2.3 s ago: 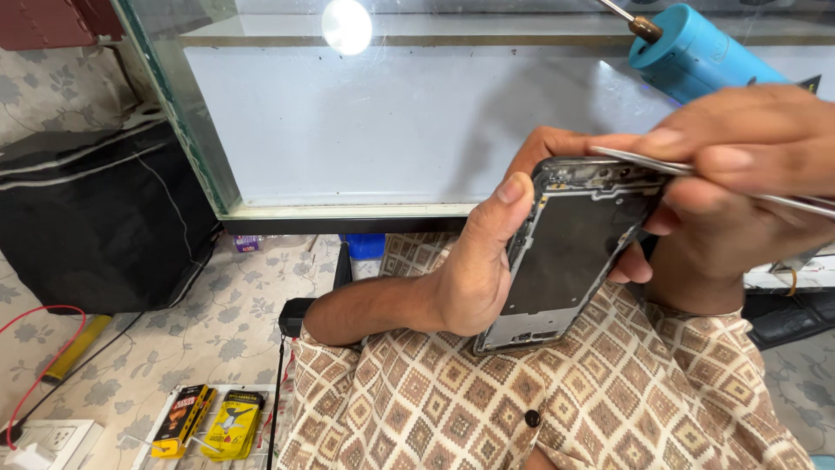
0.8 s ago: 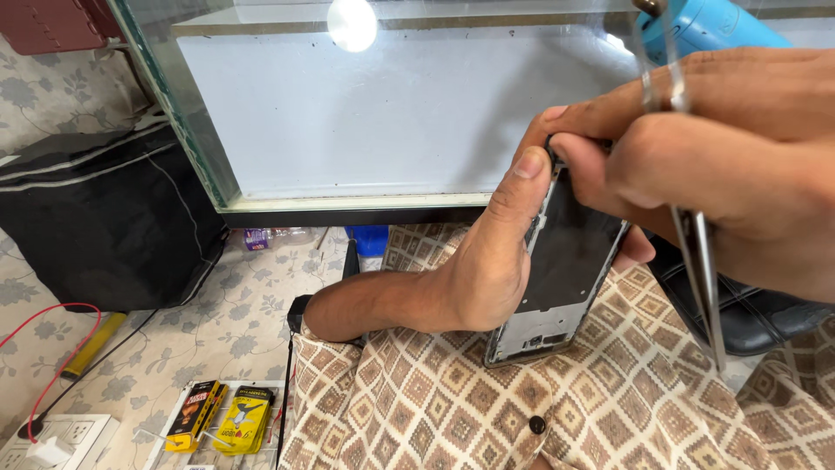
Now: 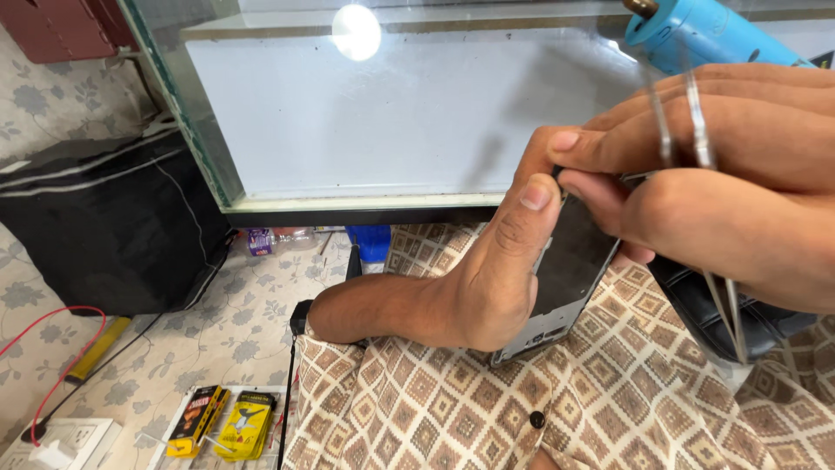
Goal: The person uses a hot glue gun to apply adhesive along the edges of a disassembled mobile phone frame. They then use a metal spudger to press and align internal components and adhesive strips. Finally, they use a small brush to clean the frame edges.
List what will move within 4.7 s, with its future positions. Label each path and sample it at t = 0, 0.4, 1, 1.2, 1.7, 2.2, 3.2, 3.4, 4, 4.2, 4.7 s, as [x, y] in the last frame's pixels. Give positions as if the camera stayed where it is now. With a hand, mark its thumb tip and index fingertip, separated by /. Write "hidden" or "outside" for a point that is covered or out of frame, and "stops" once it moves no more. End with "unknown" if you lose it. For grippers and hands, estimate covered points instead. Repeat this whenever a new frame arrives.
disassembled phone frame: [564, 268] [566, 264] [587, 262] [592, 263] [564, 228] [526, 173] [504, 149] stops
metal tweezers: [707, 222] [659, 186] [757, 139] [773, 148] [736, 200] [706, 242] [590, 209] [612, 197] [643, 216] [726, 249] [703, 247]
left hand: [536, 177]/[613, 193] [533, 168]/[612, 151] [546, 174]/[635, 167] [549, 180]/[641, 150] [475, 145]/[599, 137] [460, 141]/[511, 82] [503, 138]/[394, 55] [488, 188]/[332, 84] [513, 193]/[542, 180] [511, 188]/[541, 175] [507, 189]/[535, 176]
right hand: [590, 231]/[631, 215] [582, 198]/[617, 186] [617, 160]/[707, 172] [614, 184]/[716, 161] [746, 189]/[747, 168] [659, 219]/[681, 166] [508, 247]/[566, 195] [522, 240]/[582, 191] [565, 265]/[596, 172] [765, 312]/[754, 269] [816, 297]/[774, 279]

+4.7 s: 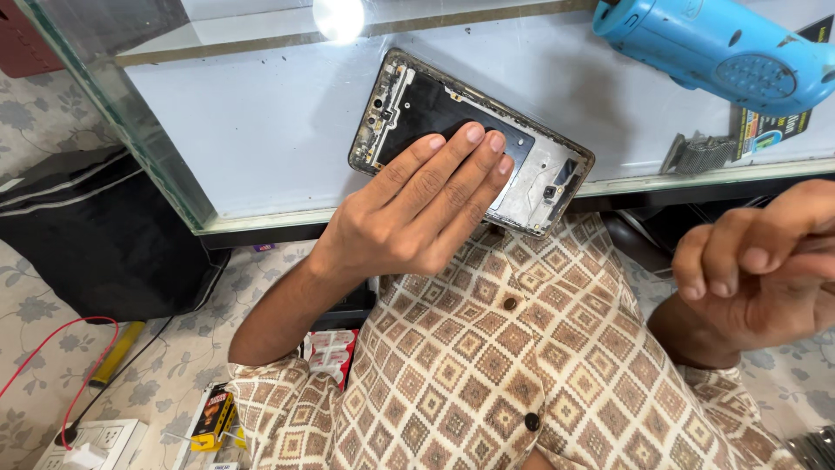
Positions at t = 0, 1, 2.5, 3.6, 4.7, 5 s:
disassembled phone frame: [472, 138] [457, 130] [443, 129] [441, 128] [443, 135] [438, 126]
metal tweezers: [690, 223] [622, 223] [590, 210] [584, 199] [562, 187] [558, 170]
left hand: [476, 177]/[504, 160] [468, 172]/[503, 150] [460, 174]/[485, 153] [456, 173]/[481, 150] [451, 180]/[474, 162] [451, 175]/[473, 153]
right hand: [827, 267]/[778, 250] [548, 162]/[565, 134] [530, 139]/[516, 141] [509, 129]/[503, 121] [492, 123]/[484, 117] [489, 122]/[481, 117]

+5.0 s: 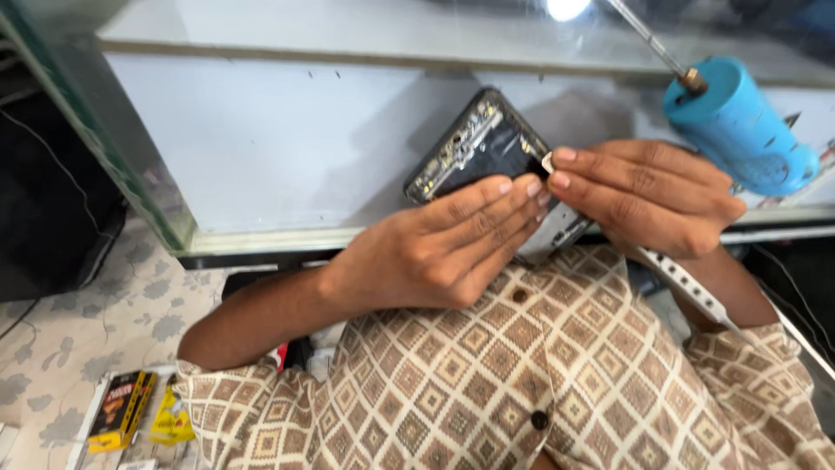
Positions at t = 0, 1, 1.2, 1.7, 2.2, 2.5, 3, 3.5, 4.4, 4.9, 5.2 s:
metal tweezers: [637, 245] [635, 245] [634, 248] [622, 237] [625, 241] [625, 241] [627, 242] [623, 246] [611, 227] [629, 238] [626, 243]
left hand: [507, 223]/[536, 207] [504, 229]/[531, 215] [508, 234]/[528, 213] [510, 232]/[530, 214] [510, 234]/[533, 214] [512, 233]/[538, 217] [512, 235]/[536, 215] [508, 227]/[529, 217] [502, 228]/[523, 218] stops
right hand: [563, 184]/[558, 179] [540, 174]/[539, 176] [551, 177]/[569, 176] [564, 180]/[564, 179] [568, 191]/[565, 185] [565, 190]/[566, 185] [569, 193]/[573, 188] [554, 182]/[554, 178] [537, 181]/[537, 175] [536, 171]/[544, 167] [549, 183]/[554, 179]

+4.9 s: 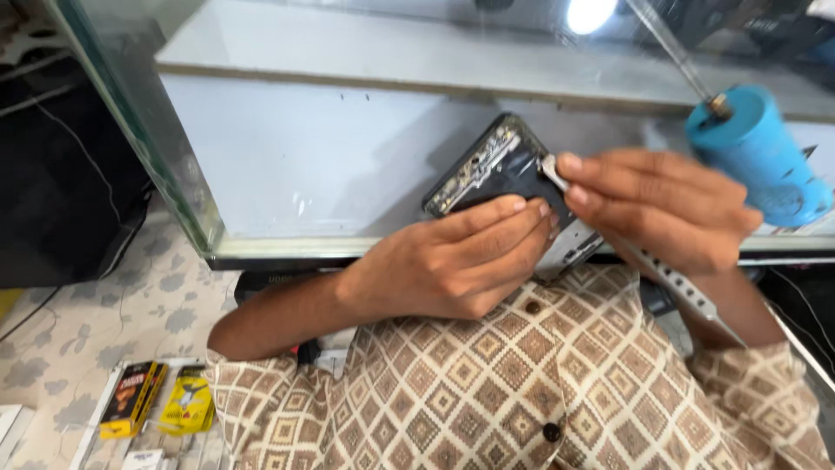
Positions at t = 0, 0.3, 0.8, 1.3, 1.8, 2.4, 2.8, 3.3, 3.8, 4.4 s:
disassembled phone frame: [514, 191] [516, 197] [525, 206] [534, 204] [533, 192] [561, 220] [586, 259] [609, 298] [599, 299] [659, 315]
metal tweezers: [642, 257] [641, 263] [649, 278] [677, 279] [666, 270] [729, 331] outside [674, 297] [706, 312] [752, 335]
left hand: [512, 247]/[532, 234] [513, 243]/[533, 233] [520, 245]/[539, 233] [530, 247]/[550, 235] [528, 241]/[549, 240] [528, 249]/[554, 235] [522, 232]/[556, 233] [540, 254]/[570, 244] [511, 231]/[557, 210] [504, 262]/[589, 187]
right hand: [551, 187]/[559, 183] [563, 198]/[568, 194] [576, 203]/[581, 203] [569, 198]/[577, 186] [586, 215]/[589, 205] [594, 221]/[597, 210] [761, 233]/[704, 223] [661, 266]/[628, 239] [787, 399]/[761, 386] [669, 259]/[697, 229]

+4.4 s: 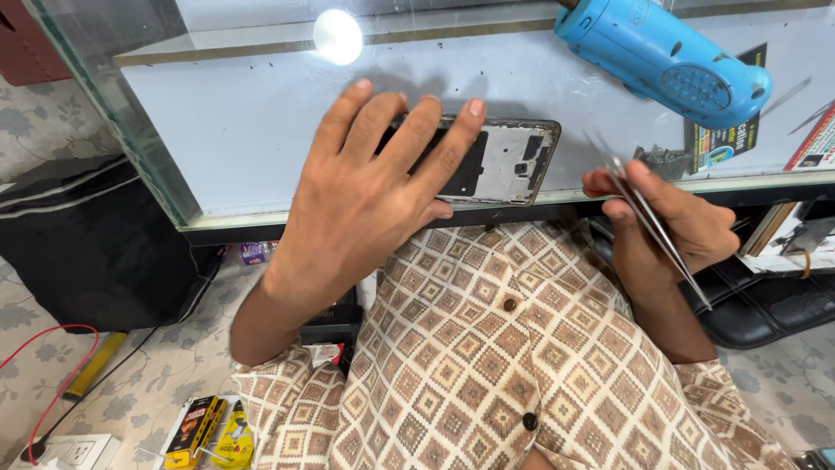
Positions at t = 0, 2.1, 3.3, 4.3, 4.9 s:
disassembled phone frame: [463, 162] [527, 168] [743, 6] stops
metal tweezers: [652, 222] outside stops
left hand: [443, 217]/[472, 105] [464, 207]/[473, 107] [800, 308]/outside outside outside
right hand: [607, 190]/[632, 153] outside [734, 280]/[726, 283] outside outside

